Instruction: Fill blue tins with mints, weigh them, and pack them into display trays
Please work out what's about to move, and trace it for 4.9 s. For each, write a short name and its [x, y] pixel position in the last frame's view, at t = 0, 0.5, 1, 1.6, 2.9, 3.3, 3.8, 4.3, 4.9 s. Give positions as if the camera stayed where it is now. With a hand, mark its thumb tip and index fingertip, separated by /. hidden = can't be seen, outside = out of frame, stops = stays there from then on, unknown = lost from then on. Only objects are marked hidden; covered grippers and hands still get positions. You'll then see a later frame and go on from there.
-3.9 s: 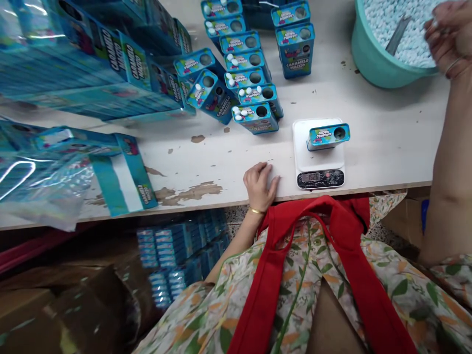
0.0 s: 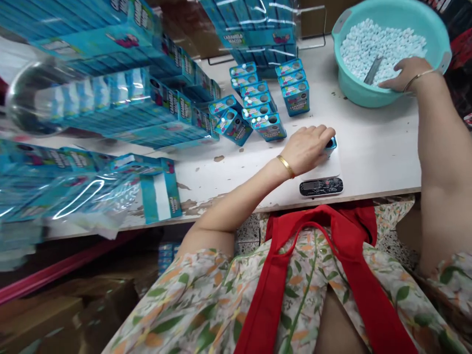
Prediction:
blue mint tin: [330, 145] [320, 147] [320, 147] [320, 147] [320, 147] [320, 147] [324, 147] [321, 144] [310, 106]
left hand: [328, 151]/[330, 138] [279, 187]/[277, 183] [279, 188]/[278, 184] [279, 188]/[278, 184] [294, 176]/[289, 159] [325, 170]/[319, 142] [332, 163]/[329, 136] [324, 152]/[317, 134] [308, 109]/[305, 99]

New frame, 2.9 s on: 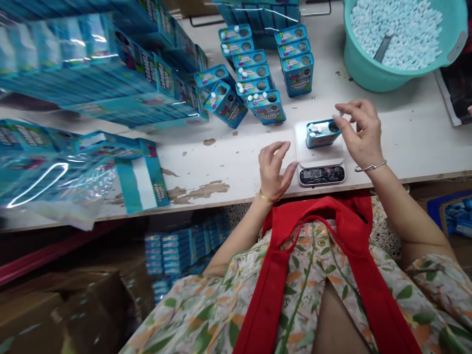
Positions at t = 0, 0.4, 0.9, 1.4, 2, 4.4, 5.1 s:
blue mint tin: [322, 133] [322, 133] [327, 133] [324, 130] [313, 87] [302, 83] [302, 83]
left hand: [296, 163]/[290, 144] [330, 156]/[324, 126] [337, 150]/[335, 120] [329, 137]/[322, 118] [312, 89]/[309, 77] [288, 165]/[287, 167] [286, 168]/[285, 170]
right hand: [336, 114]/[333, 110] [343, 127]/[338, 111] [346, 112]/[344, 104] [340, 103]/[341, 94] [357, 123]/[355, 125] unknown

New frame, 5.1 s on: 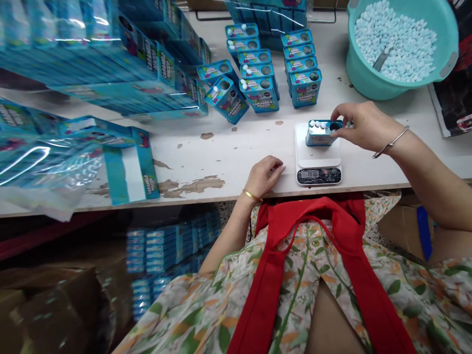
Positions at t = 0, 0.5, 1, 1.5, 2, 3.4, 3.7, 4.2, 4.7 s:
blue mint tin: [323, 133] [323, 133] [323, 133] [323, 133] [331, 133] [306, 96] stops
blue mint tin: [260, 94] [260, 94] [260, 94] [260, 94] [260, 94] [268, 94] [271, 123] [270, 143] [270, 143]
left hand: [283, 167]/[282, 169] [283, 168]/[281, 170] [281, 168]/[280, 169] [285, 162]/[284, 156] [337, 157]/[335, 125] [269, 97]/[270, 89] [270, 122]/[268, 119] [261, 146]/[252, 129] [241, 173]/[237, 168]
right hand: [328, 136]/[329, 124] [325, 127]/[329, 124] [367, 111]/[366, 114] [352, 126]/[353, 132] [337, 133]/[335, 126] [309, 152]/[306, 150] [300, 156]/[301, 153] [318, 170]/[318, 164] [304, 162]/[308, 160]

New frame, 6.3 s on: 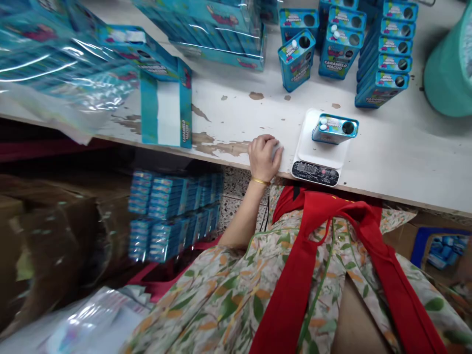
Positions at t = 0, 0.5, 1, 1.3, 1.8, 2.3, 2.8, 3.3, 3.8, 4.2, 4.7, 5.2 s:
blue mint tin: [335, 129] [335, 129] [335, 129] [335, 129] [335, 129] [335, 129] [335, 129] [335, 129] [335, 129] [335, 129] [340, 133] [391, 109]
left hand: [281, 148]/[279, 143] [278, 147]/[275, 143] [279, 147]/[276, 144] [280, 147]/[277, 144] [280, 147]/[277, 144] [279, 147]/[276, 143] [279, 147]/[276, 144] [279, 147]/[276, 144] [279, 147]/[276, 142] [328, 158]/[322, 120] [346, 151]/[351, 120] [387, 117]/[396, 98]

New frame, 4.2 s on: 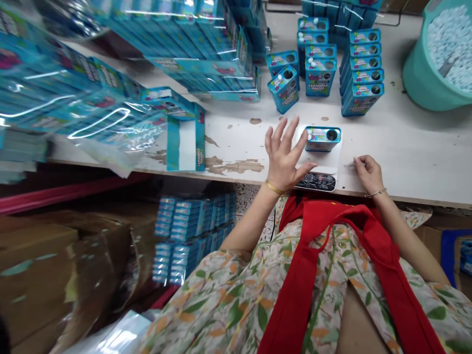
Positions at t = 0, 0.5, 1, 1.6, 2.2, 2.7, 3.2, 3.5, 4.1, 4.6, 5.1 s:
blue mint tin: [322, 139] [327, 139] [373, 112] [363, 107] stops
blue mint tin: [285, 89] [285, 89] [285, 89] [290, 87] [328, 141] [322, 142] stops
left hand: [318, 163]/[307, 131] [334, 155]/[334, 127] [371, 119]/[376, 101] [290, 93]/[290, 84] [326, 145]/[336, 125] [275, 153]/[273, 146] [279, 163]/[277, 157] stops
right hand: [353, 158]/[356, 165] [354, 159]/[354, 165] [359, 159]/[356, 166] [373, 156]/[370, 158] [362, 169]/[365, 167] [354, 159]/[359, 164] [326, 138]/[335, 137] [334, 128]/[341, 122] [435, 91]/[446, 83] [463, 71]/outside [363, 111]/[366, 110]

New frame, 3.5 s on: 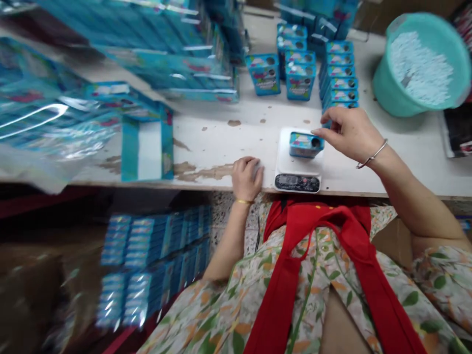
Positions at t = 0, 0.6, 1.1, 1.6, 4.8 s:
right hand: [314, 131]/[320, 125] [395, 101]/[403, 96] [414, 86]/[419, 84] [340, 116]/[341, 115] unknown

